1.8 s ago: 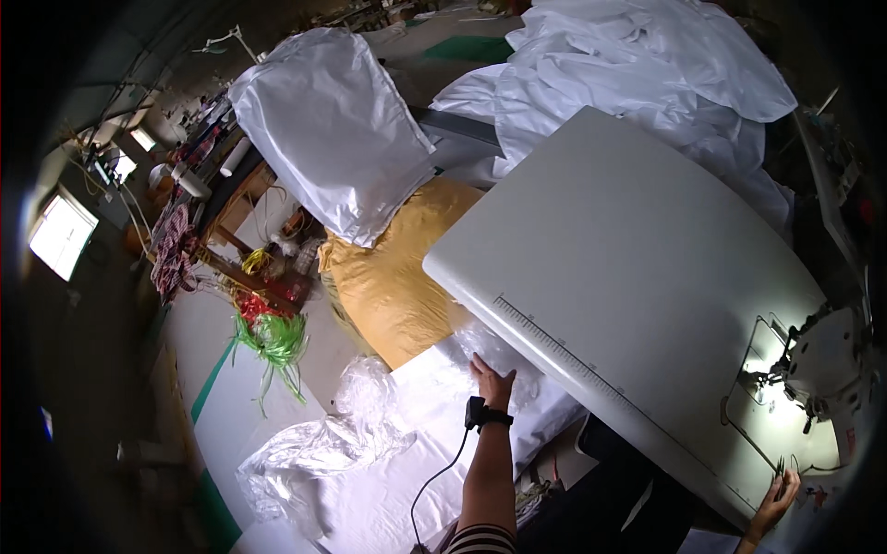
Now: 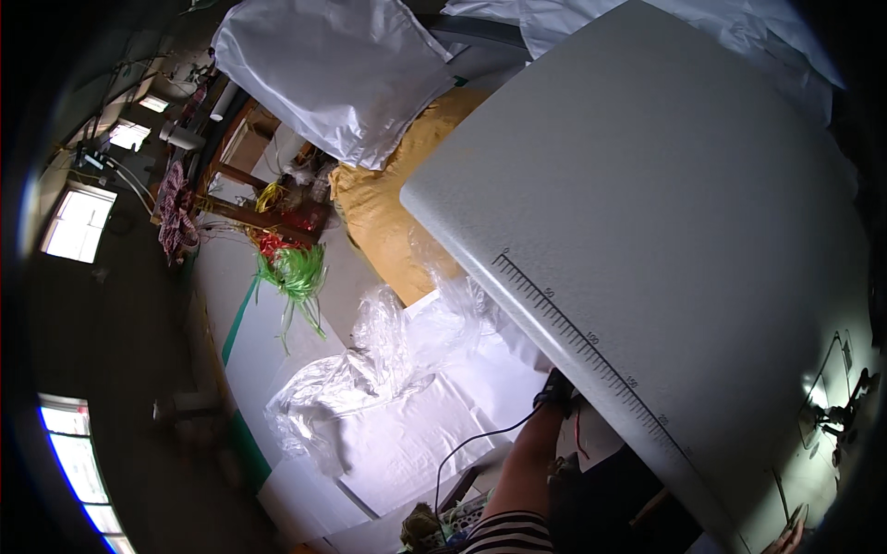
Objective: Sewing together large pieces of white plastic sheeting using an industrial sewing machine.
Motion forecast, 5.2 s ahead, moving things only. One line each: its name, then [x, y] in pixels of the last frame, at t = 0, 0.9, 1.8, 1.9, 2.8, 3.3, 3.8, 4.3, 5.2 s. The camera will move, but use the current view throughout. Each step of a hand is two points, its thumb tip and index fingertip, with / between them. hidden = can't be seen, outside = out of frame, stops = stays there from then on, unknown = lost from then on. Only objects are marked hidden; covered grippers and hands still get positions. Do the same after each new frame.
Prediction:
large white plastic sheet: [450, 409] [521, 387] [512, 375] [505, 372] [486, 378] [665, 396] [679, 400] [677, 413] [336, 464]
left hand: [583, 350]/[581, 344] [504, 378]/[488, 359] [526, 422]/[538, 422] [495, 406]/[506, 407] outside [737, 216]/[736, 159] [703, 250]/[703, 192] [692, 286]/[713, 224] [590, 444]/[588, 421]
right hand: [791, 528]/[801, 518] [591, 428]/[611, 424] [557, 446]/[565, 435] [572, 431]/[581, 421] outside outside [690, 547]/[725, 527] [679, 513]/[735, 479] [732, 247]/[739, 213]

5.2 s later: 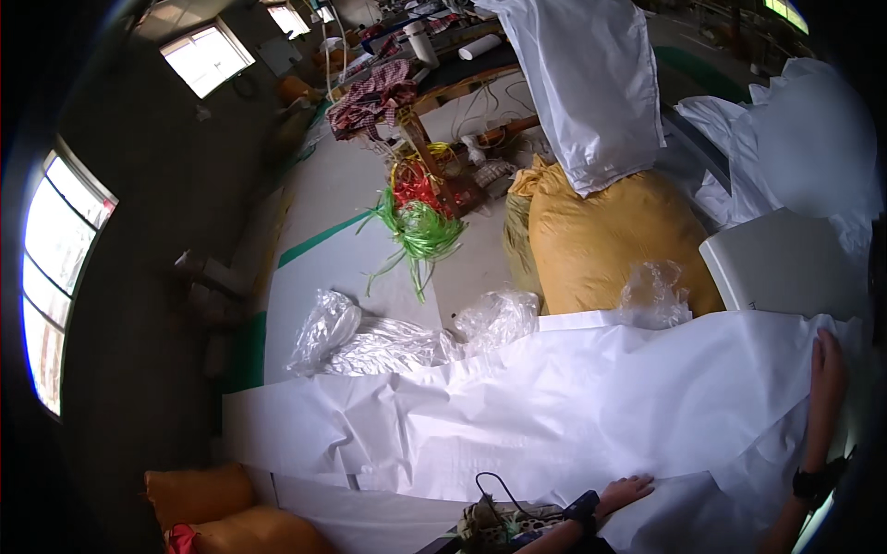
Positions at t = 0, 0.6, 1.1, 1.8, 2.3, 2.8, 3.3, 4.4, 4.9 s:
large white plastic sheet: [568, 409] [624, 353] [604, 302] stops
clear plastic sheet: [492, 321] [492, 321] [509, 315] [533, 353] [556, 323] [533, 340] [554, 295] [561, 338] [562, 343]
left hand: [646, 492]/[648, 475] [632, 411]/[632, 412] [670, 295]/[665, 297] [597, 409]/[585, 387] [712, 274]/[707, 273] [540, 327]/[536, 327] [618, 298]/[616, 291] [639, 358]/[623, 339] [608, 434]/[602, 422]
right hand: [820, 347]/[826, 334] [786, 329]/[791, 297] [788, 331]/[792, 303] [787, 332]/[792, 305] [788, 329]/[794, 306] [789, 323]/[792, 299] [795, 329]/[798, 305] [781, 327]/[788, 300] [770, 386]/[781, 347]

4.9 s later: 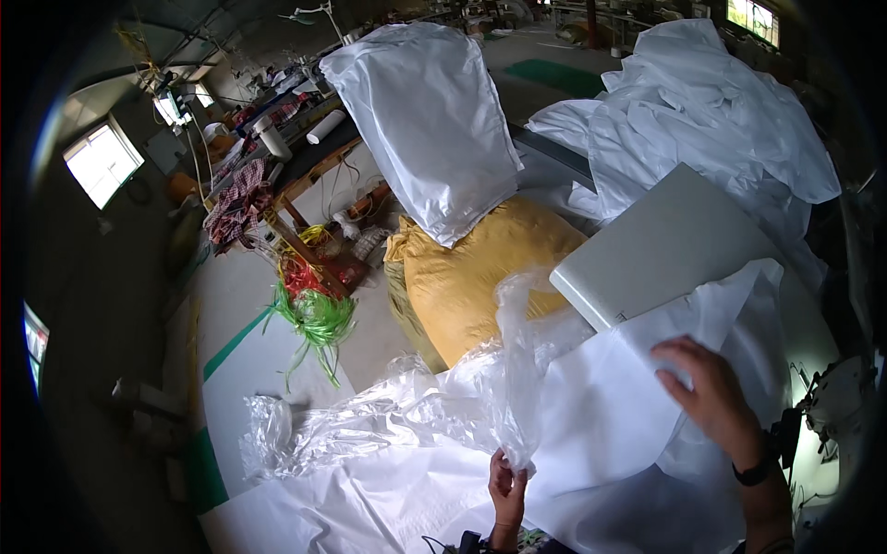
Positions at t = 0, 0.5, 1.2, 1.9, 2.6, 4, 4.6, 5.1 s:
clear plastic sheet: [464, 395] [473, 417] [409, 416] [439, 411] [455, 429] [412, 384] [448, 387] [382, 327]
left hand: [523, 469]/[512, 461] [539, 479]/[530, 465] [213, 449]/[216, 429] [497, 431]/[494, 414] [317, 483]/[321, 475] [466, 447]/[459, 436] [426, 442]/[429, 434] [189, 482]/[184, 471]
right hand: [659, 390]/[662, 347] [558, 467]/[561, 457] [607, 349]/[606, 347] [530, 481]/[526, 469] [608, 353]/[598, 356] [455, 445]/[461, 415] [512, 309]/[511, 313] [623, 192]/[618, 192]

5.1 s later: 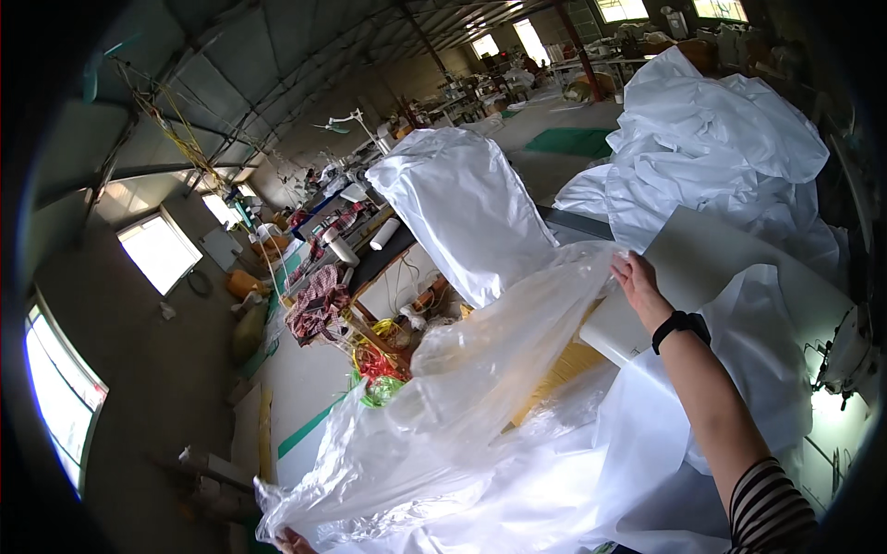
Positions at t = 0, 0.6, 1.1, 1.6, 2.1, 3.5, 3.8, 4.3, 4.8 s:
clear plastic sheet: [457, 388] [522, 370] [550, 346] [536, 386] [518, 411] [574, 443] [599, 450] [534, 453] [530, 515]
left hand: [275, 525]/[271, 516] [503, 424]/[505, 421] [592, 363]/[593, 358] [426, 404]/[426, 395] [591, 431]/[590, 422] [614, 465]/[615, 455] [467, 466]/[477, 465] [245, 335]/[254, 338] [389, 189]/[416, 181]
right hand: [628, 251]/[626, 252] [610, 261]/[610, 261] [650, 267]/[653, 266] [660, 261]/[663, 258] [607, 450]/[583, 410] [655, 438]/[654, 442] [748, 376]/[737, 388] [819, 387]/[811, 379] [777, 371]/[788, 330]

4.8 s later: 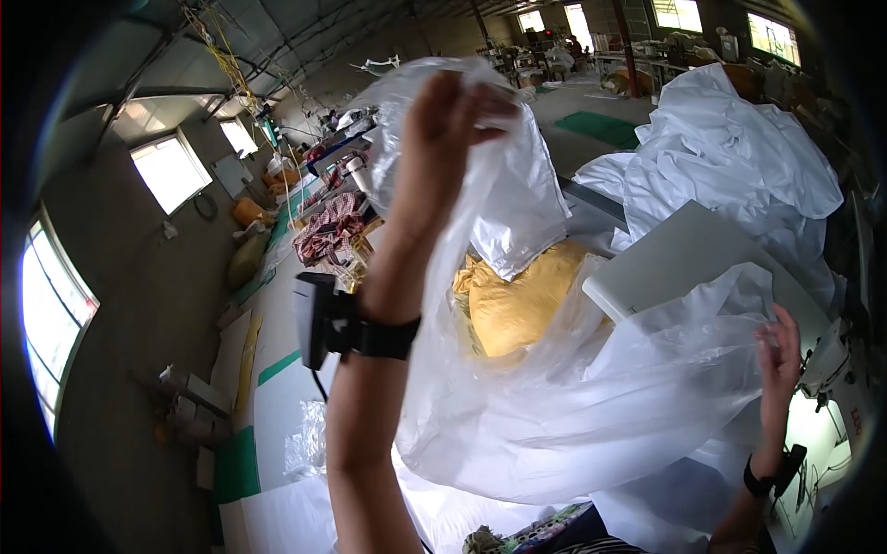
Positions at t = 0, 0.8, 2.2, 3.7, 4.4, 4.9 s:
clear plastic sheet: [534, 415] [555, 330] [602, 278] [571, 366] [496, 364] [507, 356]
left hand: [475, 86]/[494, 89] [564, 446]/[569, 437] [533, 390]/[527, 377] [493, 440]/[501, 429] [503, 422]/[495, 429] [500, 451]/[499, 450]
right hand: [761, 341]/[774, 308] [650, 180]/[634, 182] [715, 92]/[702, 88] [754, 191]/[752, 162] [520, 317]/[521, 310] [528, 275]/[522, 269]

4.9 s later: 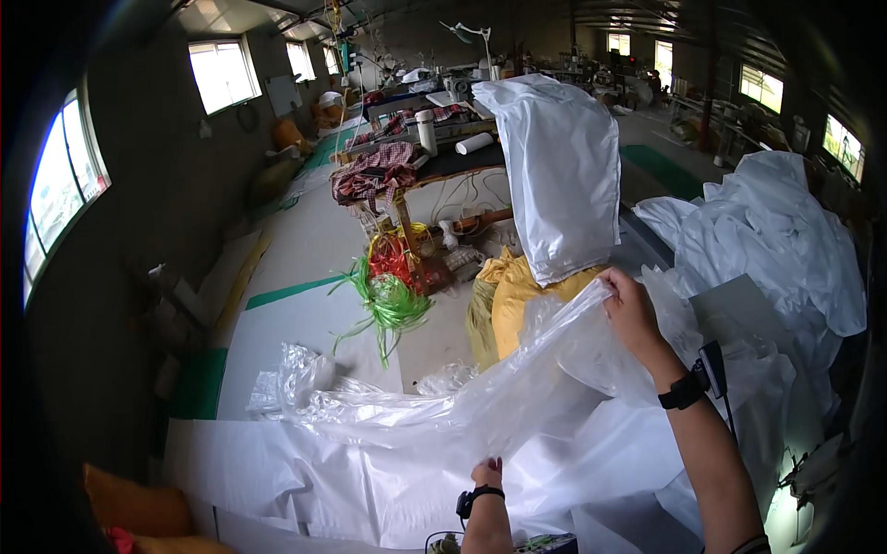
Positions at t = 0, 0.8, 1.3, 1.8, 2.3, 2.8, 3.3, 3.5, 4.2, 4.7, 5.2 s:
large white plastic sheet: [568, 464] [568, 464] [568, 464] [568, 464] [568, 464] [700, 463] [788, 488] [788, 488] [788, 488] [785, 483] [756, 517]
clear plastic sheet: [534, 367] [542, 367] [599, 383] [647, 412] [664, 425] [687, 433] [720, 439] [742, 450] [710, 457] [715, 450] [692, 479]
left hand: [483, 457]/[482, 455] [530, 450]/[530, 435] [530, 405]/[521, 384] [477, 355]/[467, 334] [616, 347]/[616, 341] [726, 398]/[734, 382] [767, 420]/[772, 414] [820, 339]/[818, 330] [759, 433]/[777, 436] [761, 386]/[755, 379] [751, 452]/[748, 448]
right hand: [605, 296]/[600, 287] [645, 297]/[639, 281] [590, 475]/[590, 466] [609, 549]/[606, 522] outside/[687, 553] [713, 524]/[735, 508] [673, 486]/[712, 466] [689, 528]/[704, 506] outside outside outside

